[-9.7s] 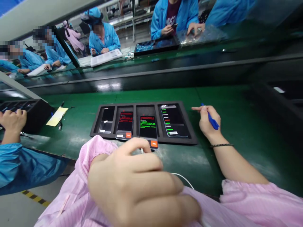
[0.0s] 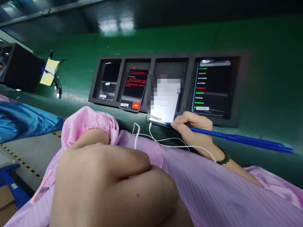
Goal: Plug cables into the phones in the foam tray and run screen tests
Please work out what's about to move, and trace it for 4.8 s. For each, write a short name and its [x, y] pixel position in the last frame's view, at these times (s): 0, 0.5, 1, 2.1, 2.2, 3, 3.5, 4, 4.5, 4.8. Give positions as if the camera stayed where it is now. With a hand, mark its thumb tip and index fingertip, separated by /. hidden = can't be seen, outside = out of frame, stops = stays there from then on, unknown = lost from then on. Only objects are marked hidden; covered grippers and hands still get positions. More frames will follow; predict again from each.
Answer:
blue pen: [227, 137] [234, 140] [208, 142] [208, 128] [208, 132] [209, 107] [211, 110] [216, 120] [209, 120] [209, 124]
white earphone cable: hidden hidden [158, 148] [163, 165] [164, 166] [164, 166] [167, 151] stops
right hand: [169, 121]/[177, 129] [181, 116]/[185, 121] [177, 115]/[178, 117] [184, 106]/[183, 107] [186, 107]/[184, 107] [190, 94]/[177, 92] [189, 97]/[178, 87] [189, 108]/[187, 99] [183, 107]/[177, 100] [178, 113]/[181, 105]

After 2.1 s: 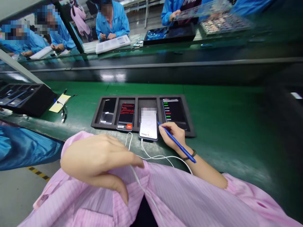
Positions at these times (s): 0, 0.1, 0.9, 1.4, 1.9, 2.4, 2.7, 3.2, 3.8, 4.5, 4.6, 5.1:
blue pen: [177, 143] [177, 145] [174, 129] [176, 131] [180, 137] [177, 138] [178, 141] [174, 138] [166, 125] [137, 104] stops
white earphone cable: [147, 159] [148, 161] [148, 161] [151, 156] [151, 154] [152, 156] [152, 156] [148, 158] [140, 158] [136, 154] [137, 153] [140, 156]
black smartphone: [149, 123] [149, 123] [149, 123] [149, 123] [149, 123] [149, 123] [149, 123] [157, 118] [151, 108] stops
black smartphone: [126, 117] [126, 117] [126, 117] [126, 117] [126, 117] [126, 117] [126, 117] [126, 117] [126, 117] [133, 113] stops
left hand: [132, 197]/[143, 172] [123, 158]/[130, 132] [118, 121]/[107, 104] [153, 133]/[145, 140] [151, 134]/[146, 140] [151, 133]/[145, 139] [151, 135]/[145, 139] [150, 133]/[148, 142] [129, 124]/[125, 133] [129, 122]/[125, 131] stops
right hand: [159, 127]/[159, 129] [161, 128]/[160, 128] [161, 120]/[155, 120] [162, 122]/[155, 116] [163, 129]/[161, 124] [160, 129]/[156, 125] [158, 133]/[159, 128] [157, 132]/[159, 126] [152, 117]/[156, 110] [131, 98]/[133, 100] stops

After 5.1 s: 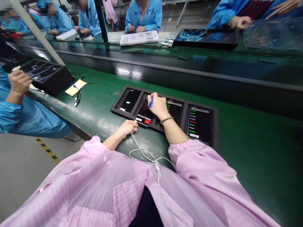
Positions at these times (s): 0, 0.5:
blue pen: [151, 102] [175, 102]
white earphone cable: [146, 156] [159, 166]
left hand: [137, 120]/[135, 126] [153, 184]/[159, 192]
right hand: [149, 96]/[149, 98] [171, 92]/[168, 92]

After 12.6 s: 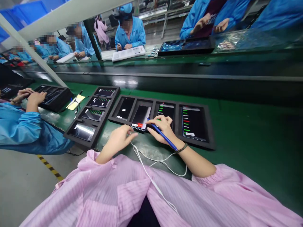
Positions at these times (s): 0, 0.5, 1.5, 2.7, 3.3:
blue pen: [163, 136] [158, 138] [170, 112] [242, 160] hidden
white earphone cable: [142, 161] [141, 163] [136, 157] hidden [241, 197]
black foam tray: [156, 118] [156, 118] [156, 118] [170, 110] hidden
black smartphone: [165, 115] [165, 115] [165, 115] [183, 116] hidden
black smartphone: [141, 117] [141, 118] [148, 110] [159, 101] hidden
left hand: [137, 135]/[134, 134] [135, 130]/[132, 132] [128, 125]/[130, 128] unknown
right hand: [148, 127]/[146, 125] [145, 131]/[144, 127] [168, 103]/[170, 101] [224, 151]/[252, 162] unknown

